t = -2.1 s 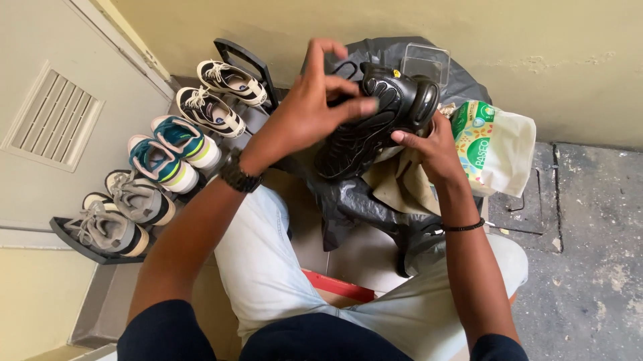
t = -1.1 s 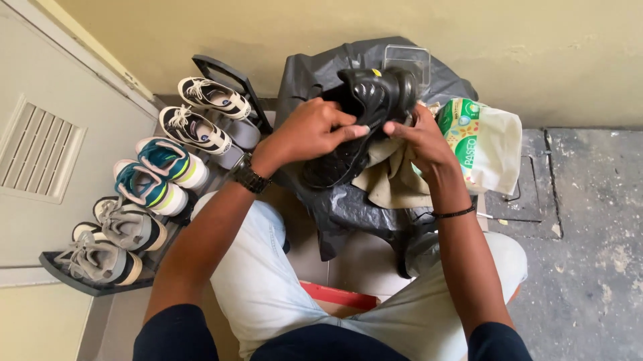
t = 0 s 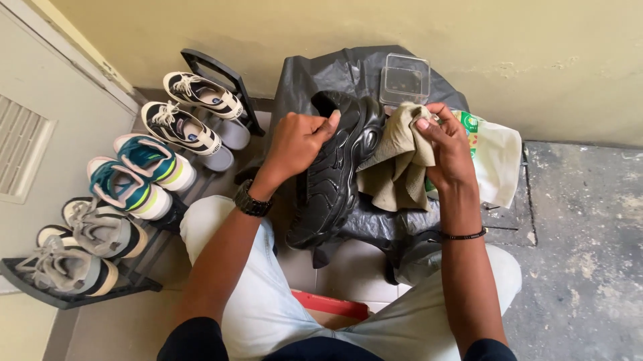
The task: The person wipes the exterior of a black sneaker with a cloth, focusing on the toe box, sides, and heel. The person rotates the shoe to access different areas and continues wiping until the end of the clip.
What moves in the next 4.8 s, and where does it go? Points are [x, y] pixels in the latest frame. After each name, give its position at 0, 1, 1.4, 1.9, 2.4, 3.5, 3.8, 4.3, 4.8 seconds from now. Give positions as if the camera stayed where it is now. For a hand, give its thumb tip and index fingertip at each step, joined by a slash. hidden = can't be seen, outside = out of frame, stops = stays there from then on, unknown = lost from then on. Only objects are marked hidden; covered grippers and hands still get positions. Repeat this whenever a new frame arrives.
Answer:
black sneaker: [335, 168] [324, 178] [323, 175] [315, 178] [316, 172] [314, 157] [315, 157] [314, 156] [314, 149]
beige cloth: [400, 158] [372, 176] [381, 164] [357, 162] [371, 168] [346, 164] [344, 160] [344, 168] [350, 184]
left hand: [340, 117]/[316, 148] [333, 122]/[325, 146] [327, 125]/[319, 149] [323, 122]/[315, 148] [315, 119]/[308, 146] [309, 105]/[306, 130] [306, 105]/[305, 129] [307, 107]/[307, 130] [299, 101]/[301, 125]
right hand: [420, 124]/[422, 112] [352, 128]/[353, 121] [381, 120]/[382, 114] [346, 129]/[346, 125] [313, 182]/[312, 180] [303, 195]/[306, 198] [311, 180]/[314, 181] [304, 198]/[307, 203] [296, 222]/[307, 232]

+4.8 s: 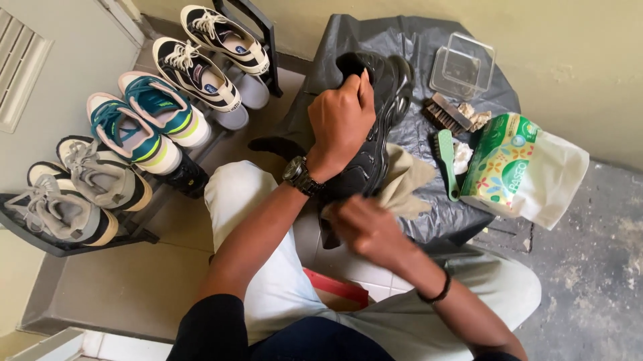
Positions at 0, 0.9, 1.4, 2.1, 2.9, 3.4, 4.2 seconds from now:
black sneaker: [368, 135] [359, 116] [367, 105] [438, 120] [438, 123] [419, 114] [384, 94]
beige cloth: [402, 183] [392, 185] [393, 181] [425, 211] [378, 175] [373, 190] [494, 159]
left hand: [364, 75]/[359, 104] [348, 50]/[341, 82] [359, 47]/[356, 77] [414, 46]/[389, 101] [410, 92]/[409, 49] [384, 86]/[415, 82] [357, 83]/[365, 64]
right hand: [335, 214]/[343, 225] [317, 229]/[320, 229] [329, 217]/[333, 221] [432, 181]/[403, 142] [478, 171]/[446, 149] [452, 142]/[418, 144] [537, 153]/[548, 113]

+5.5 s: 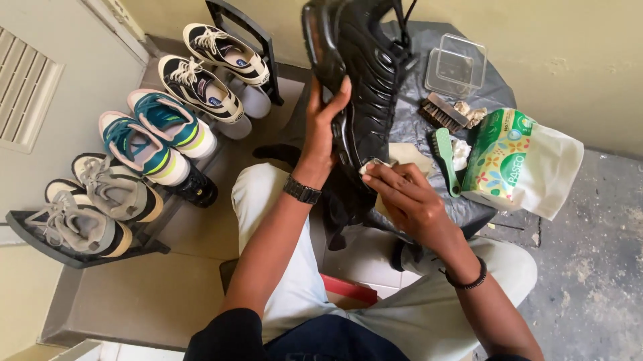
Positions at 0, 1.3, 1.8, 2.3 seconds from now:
black sneaker: [360, 85] [354, 78] [349, 74] [359, 67]
beige cloth: [404, 165] [370, 180] [374, 161] [369, 180]
left hand: [350, 79]/[321, 56] [349, 94]/[300, 55] [347, 95]/[299, 53] [353, 101]/[307, 58]
right hand: [379, 182]/[362, 176] [369, 146]/[371, 137] [359, 142]/[361, 131] [363, 119]/[369, 117]

